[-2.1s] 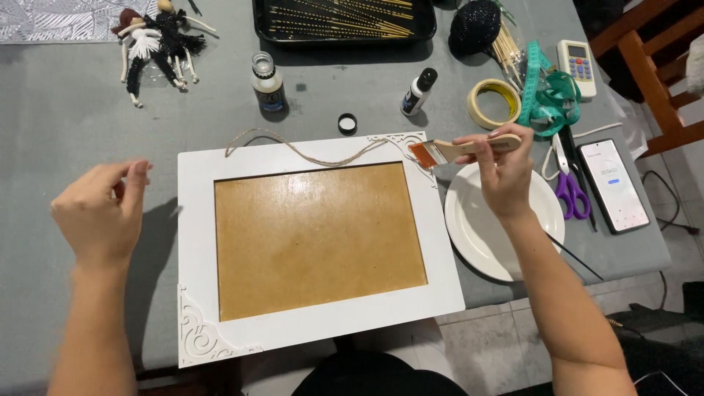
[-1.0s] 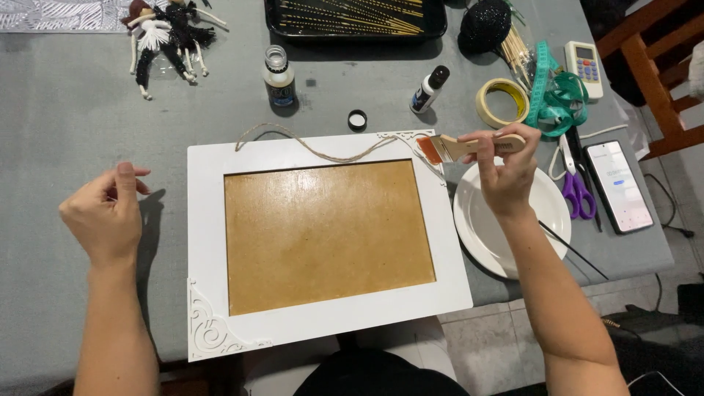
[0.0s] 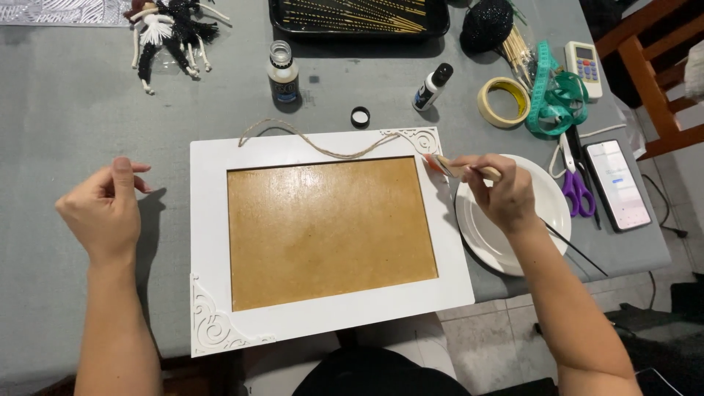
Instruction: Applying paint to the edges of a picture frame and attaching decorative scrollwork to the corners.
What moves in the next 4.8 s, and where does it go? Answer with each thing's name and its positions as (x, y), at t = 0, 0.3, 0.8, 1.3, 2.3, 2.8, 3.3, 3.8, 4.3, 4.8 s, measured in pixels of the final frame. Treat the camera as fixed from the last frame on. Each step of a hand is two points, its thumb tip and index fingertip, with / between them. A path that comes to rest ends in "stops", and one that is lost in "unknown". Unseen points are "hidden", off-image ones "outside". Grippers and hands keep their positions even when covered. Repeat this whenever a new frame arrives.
flat wooden paintbrush with orange bristles: (461, 168) (454, 160) (468, 166) (433, 131) (442, 137) (432, 116) (447, 146) (453, 151) (453, 152) (442, 114)
left hand: (121, 156)/(146, 170) (120, 154)/(145, 170) (120, 156)/(144, 169) (117, 156)/(142, 169) (176, 162)/(170, 165) (388, 149)/(381, 138) (385, 140)/(380, 132) (384, 140)/(379, 134) (386, 138)/(379, 134) (377, 156)/(379, 146)
right hand: (467, 171)/(480, 164) (463, 167)/(474, 161) (477, 165)/(489, 155) (436, 121)/(447, 111) (441, 120)/(450, 111) (433, 106)/(446, 95) (450, 143)/(461, 131) (455, 144)/(467, 134) (453, 147)/(463, 137) (448, 107)/(462, 97)

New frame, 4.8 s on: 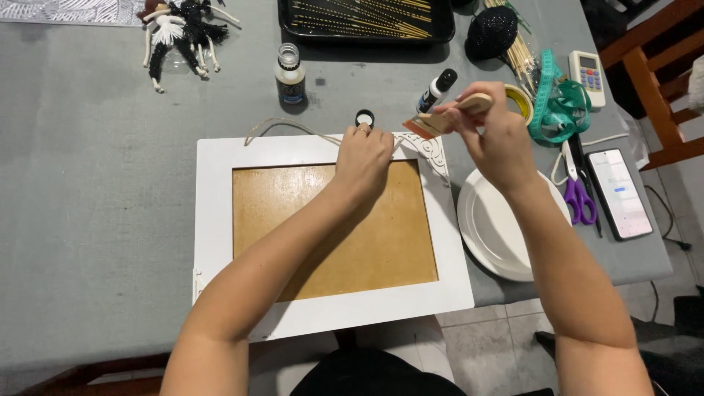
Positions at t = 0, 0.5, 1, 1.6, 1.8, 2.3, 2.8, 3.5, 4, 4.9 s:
flat wooden paintbrush with orange bristles: (447, 117) (411, 123) (414, 123) (406, 118) (430, 113) (448, 106) (437, 112) (442, 117) (457, 115) (466, 124)
twine hanging string: (332, 141) (326, 155) (325, 155) (325, 157) (323, 157) (319, 154) (320, 156) (318, 156) (315, 156) (328, 160)
left hand: (381, 158)/(383, 148) (377, 173)/(382, 165) (377, 173)/(379, 167) (376, 176)/(377, 169) (373, 173)/(375, 169) (361, 159)/(363, 171) (367, 160)/(366, 169) (369, 164)/(368, 164) (363, 164)/(365, 163) (297, 136)/(293, 125)
right hand: (453, 110)/(466, 100) (411, 120)/(424, 109) (420, 118)/(426, 108) (410, 115)/(416, 102) (428, 108)/(443, 95) (459, 93)/(469, 88) (441, 102)/(453, 95) (442, 111)/(458, 101) (457, 109)/(475, 95) (468, 110)/(478, 101)

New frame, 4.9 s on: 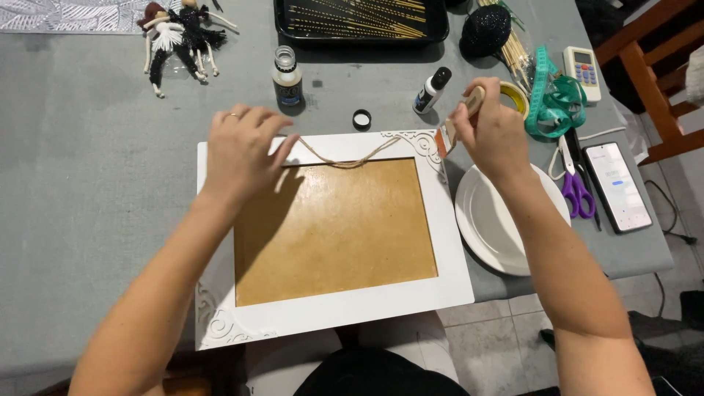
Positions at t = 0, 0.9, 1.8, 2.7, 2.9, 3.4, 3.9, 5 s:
flat wooden paintbrush with orange bristles: (459, 121) (474, 115) (472, 133) (461, 152) (465, 154) (480, 158) (489, 156) (495, 121)
left hand: (293, 137)/(289, 126) (171, 144)/(172, 154) (164, 143)/(173, 152) stops
right hand: (461, 107)/(470, 98) (485, 93)/(494, 92) (481, 109)/(491, 112) (469, 153)/(482, 151) (474, 154)/(488, 152) (492, 150)/(506, 149) (500, 138)/(507, 141) (511, 107)/(521, 108)

